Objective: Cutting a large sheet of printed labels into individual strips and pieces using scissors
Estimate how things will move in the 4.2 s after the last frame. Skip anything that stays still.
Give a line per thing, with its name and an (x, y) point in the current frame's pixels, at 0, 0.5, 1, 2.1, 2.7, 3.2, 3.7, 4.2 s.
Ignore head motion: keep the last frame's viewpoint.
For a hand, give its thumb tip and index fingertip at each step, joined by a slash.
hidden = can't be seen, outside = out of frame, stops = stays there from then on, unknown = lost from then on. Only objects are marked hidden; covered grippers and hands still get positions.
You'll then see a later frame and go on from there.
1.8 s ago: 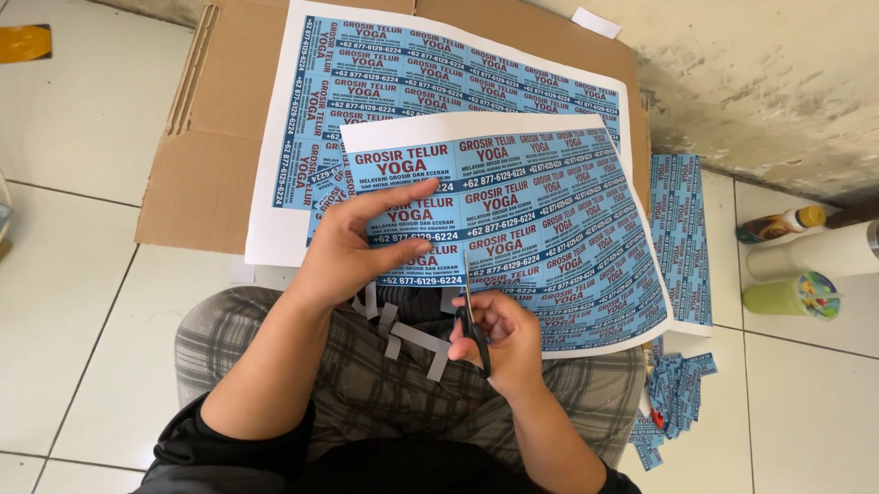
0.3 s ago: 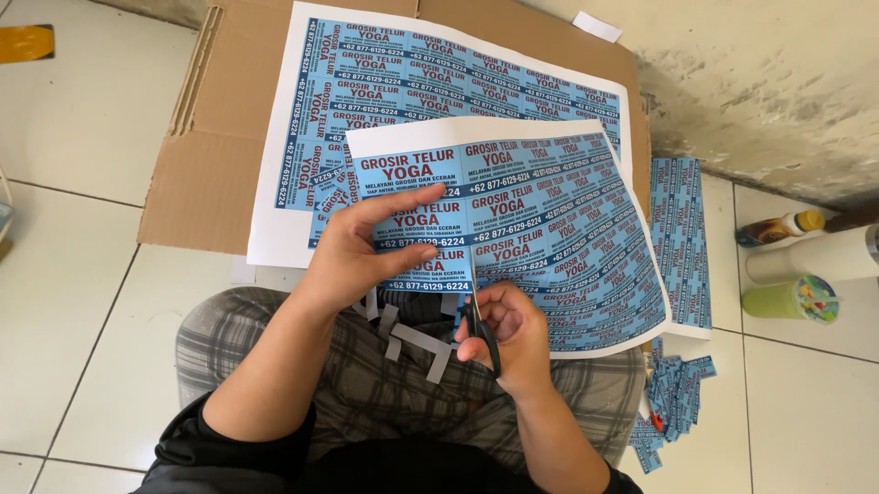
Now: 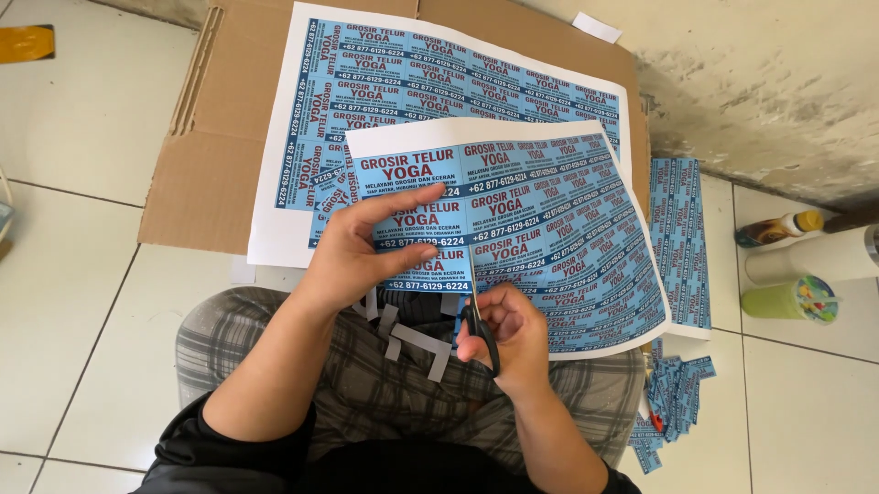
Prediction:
black-handled scissors: (478, 318) (477, 314) (479, 313) (477, 310) (482, 311) (483, 312) (478, 304) (473, 289)
right hand: (452, 353)/(470, 307) (452, 350)/(476, 298) (452, 348)/(472, 298) (445, 341)/(469, 293) (464, 340)/(474, 292) (460, 345)/(475, 295) (456, 332)/(471, 291) (448, 308)/(463, 281)

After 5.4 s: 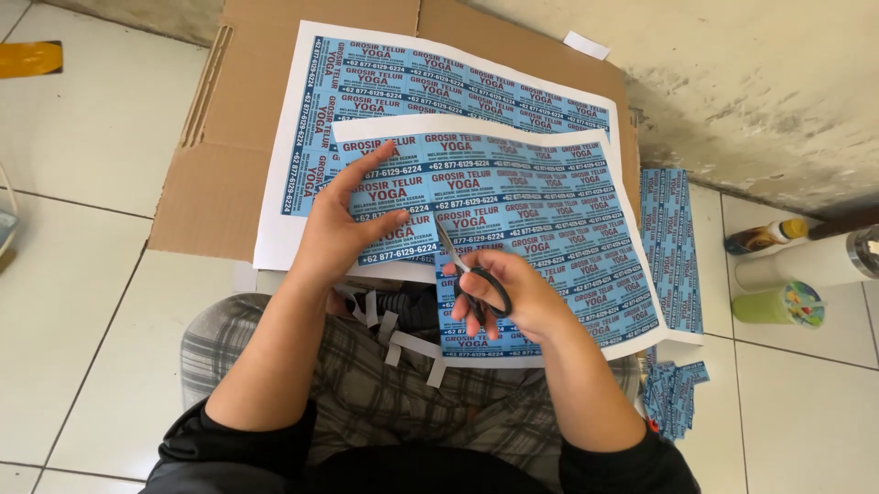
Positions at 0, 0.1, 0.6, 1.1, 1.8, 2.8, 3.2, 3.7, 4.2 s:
black-handled scissors: (467, 273) (485, 288) (576, 206) (552, 102) outside (565, 288) (551, 309) (537, 315) (533, 340)
blue label sheet with a notched corner: (516, 242) (517, 244) (527, 249) (531, 232) (594, 75) (361, 199) (392, 188) (385, 195) (378, 204)
left hand: (404, 220)/(390, 148) (401, 220)/(386, 147) (410, 241)/(408, 148) (420, 197)/(397, 66) (328, 359)/(420, 246) (203, 71)/(275, 29) (282, 43)/outside (473, 411)/(466, 407) (490, 313)/(471, 296)
right hand: (456, 275)/(449, 274) (472, 303)/(464, 289) (522, 243)/(568, 138) (510, 156)/(508, 90) outside (549, 277)/(555, 259) (527, 301)/(537, 296) (522, 300)/(526, 304) (512, 325)/(519, 322)

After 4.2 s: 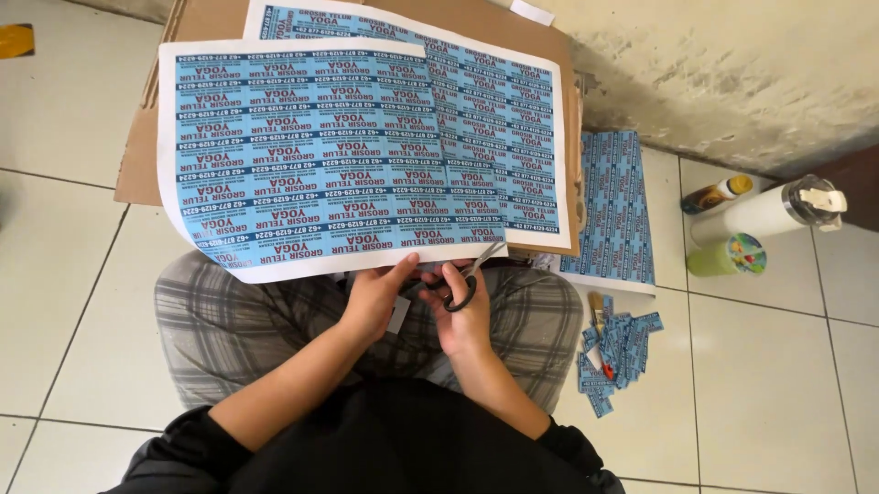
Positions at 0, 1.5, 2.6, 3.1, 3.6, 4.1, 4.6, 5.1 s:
black-handled scissors: (464, 276) (479, 315) (440, 313) (441, 312) stops
left hand: (422, 251)/(412, 241) (415, 269)/(406, 255) (422, 269)/(414, 262) stops
right hand: (445, 263)/(453, 262) (459, 314)/(469, 303) (417, 310)/(431, 303) (418, 311)/(432, 306) (418, 309)/(432, 306) (419, 310)/(431, 310) (418, 311)/(429, 310) (419, 303)/(430, 301)

